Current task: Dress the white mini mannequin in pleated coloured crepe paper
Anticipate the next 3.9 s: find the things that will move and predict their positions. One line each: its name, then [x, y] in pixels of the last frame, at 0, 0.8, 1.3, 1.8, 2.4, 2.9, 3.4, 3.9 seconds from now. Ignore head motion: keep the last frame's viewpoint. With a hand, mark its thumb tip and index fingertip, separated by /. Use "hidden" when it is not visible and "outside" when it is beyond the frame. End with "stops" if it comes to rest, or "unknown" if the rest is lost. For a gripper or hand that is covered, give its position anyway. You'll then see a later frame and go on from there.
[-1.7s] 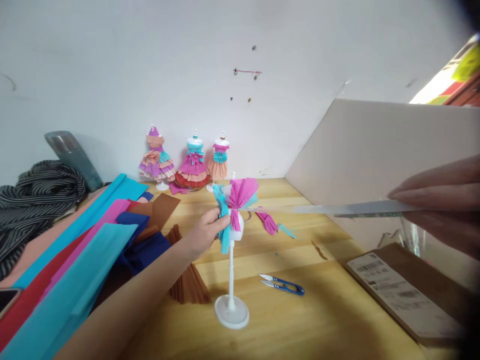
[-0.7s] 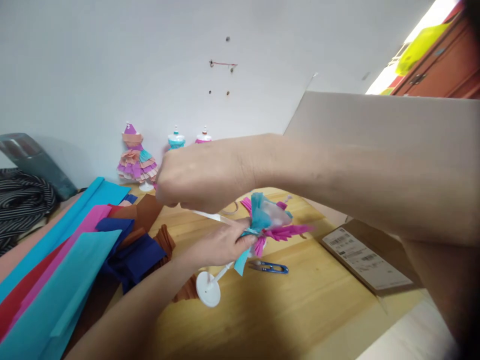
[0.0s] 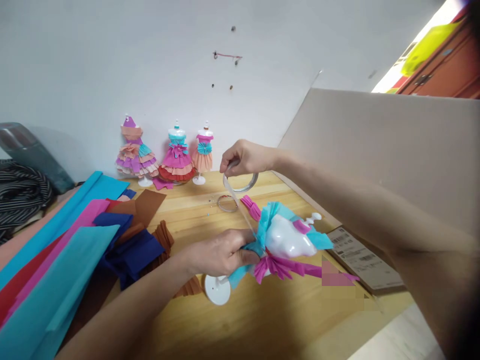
white mini mannequin with pink and turquoise pleated paper: [265, 248] [218, 206] [210, 197] [203, 196] [197, 206] [197, 214] [199, 215] [199, 218]
roll of white double-sided tape: [241, 175] [272, 183] [269, 203] [277, 213] [242, 233] [231, 236] stops
blue thread snips: [270, 265] [270, 265] [270, 265] [270, 265] [270, 265] [270, 265] [252, 240] [235, 227]
left hand: [261, 256]/[257, 260] [216, 206]/[217, 211] [209, 200]/[215, 202] [203, 197]/[208, 201] [195, 211]/[201, 209] [194, 217]/[203, 206] [197, 219]/[206, 211] [195, 221]/[203, 217]
right hand: [228, 175]/[225, 174] [260, 178]/[261, 176] [257, 198]/[254, 197] [265, 211]/[261, 210] [237, 223]/[231, 222] [242, 232]/[236, 225] [257, 244]/[257, 252] [228, 216]/[227, 234]

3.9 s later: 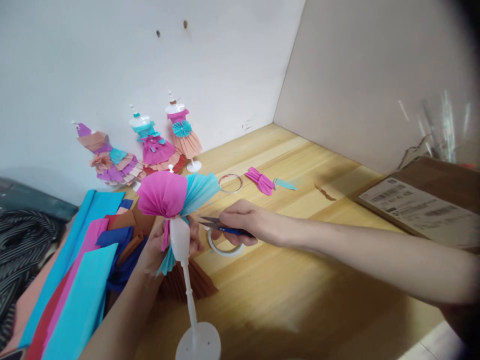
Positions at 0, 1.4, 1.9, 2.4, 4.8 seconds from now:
white mini mannequin with pink and turquoise pleated paper: [179, 230] [181, 237] [183, 239] [182, 239] [175, 238]
blue thread snips: [227, 228] hidden hidden hidden [269, 244]
left hand: [169, 239]/[188, 224] [172, 245]/[189, 238] [175, 245]/[193, 238] [173, 249]/[193, 241] unknown

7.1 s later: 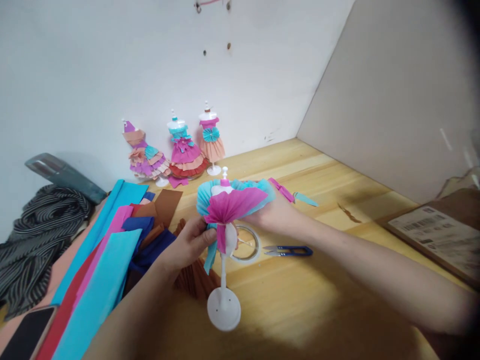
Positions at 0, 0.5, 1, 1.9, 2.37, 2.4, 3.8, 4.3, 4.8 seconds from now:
white mini mannequin with pink and turquoise pleated paper: [224, 225] [222, 222] [198, 199] [197, 182] [191, 176] stops
left hand: [217, 232]/[226, 225] [216, 231]/[219, 233] [196, 210]/[203, 204] [197, 194]/[192, 173] [188, 187]/[188, 175] [189, 187]/[188, 175] [184, 187]/[190, 183] [189, 187]/[191, 179] [184, 187]/[192, 186]
right hand: [228, 211]/[239, 214] [257, 163]/[265, 164] [210, 218]/[214, 220] [201, 191]/[205, 194] [196, 190]/[203, 191] [195, 190]/[202, 191] [195, 183]/[201, 191] [191, 186]/[200, 190] [193, 181]/[203, 192]

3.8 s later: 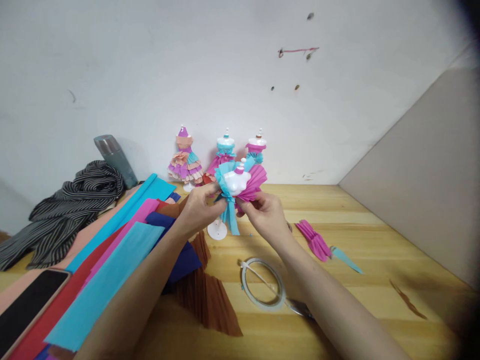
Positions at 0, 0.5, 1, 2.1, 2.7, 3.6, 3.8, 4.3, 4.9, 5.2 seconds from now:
white mini mannequin with pink and turquoise pleated paper: [234, 193] [235, 192] [235, 194] [236, 194] [234, 192] [234, 194] [231, 194] [222, 189] stops
left hand: [227, 199]/[232, 198] [229, 201]/[232, 193] [227, 200]/[234, 201] [228, 201]/[232, 204] [227, 199]/[233, 189] [238, 203]/[235, 198] [231, 196]/[229, 197] [226, 186]/[223, 196] stops
right hand: [238, 199]/[240, 209] [235, 202]/[241, 208] [238, 197]/[243, 211] [238, 196]/[243, 210] [232, 204]/[243, 208] [240, 196]/[238, 202] [240, 198]/[237, 208] [227, 207]/[226, 191] [227, 211]/[232, 217] [237, 201]/[239, 217]

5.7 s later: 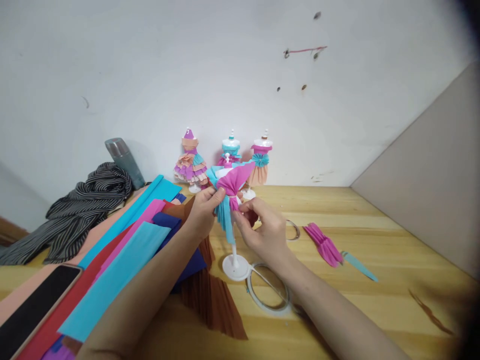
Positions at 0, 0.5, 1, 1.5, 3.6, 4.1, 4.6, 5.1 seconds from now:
white mini mannequin with pink and turquoise pleated paper: [229, 190] [229, 193] [229, 192] [230, 192] [256, 183] [256, 188] [256, 187] [257, 183]
left hand: [228, 187]/[231, 196] [233, 190]/[232, 197] [232, 191]/[230, 198] [234, 192]/[232, 196] [231, 227]/[235, 221] [234, 210]/[234, 186] [229, 206]/[232, 187] [236, 207]/[230, 223]
right hand: [237, 211]/[241, 217] [236, 210]/[235, 215] [234, 213]/[239, 222] [237, 211]/[245, 221] [255, 196]/[257, 190] [252, 202]/[253, 195] [253, 203]/[252, 198] [287, 250]/[282, 242]

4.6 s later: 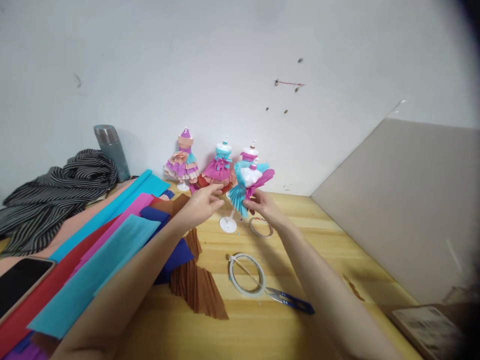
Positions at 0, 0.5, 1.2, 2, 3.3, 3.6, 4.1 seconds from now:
roll of white double-sided tape: [247, 275] [247, 275] [247, 275] [247, 265] [249, 274] [246, 280] [251, 254]
left hand: [222, 202]/[225, 186] [232, 201]/[226, 215] [237, 273]/[238, 277] [267, 288]/[263, 291] [261, 249]/[255, 246] [244, 223]/[236, 230] [297, 259]/[282, 267]
right hand: [242, 201]/[241, 197] [266, 242]/[262, 235] [292, 300]/[289, 296] [292, 300]/[297, 298] [272, 292]/[265, 288] [262, 308]/[259, 291] [261, 287]/[254, 238]

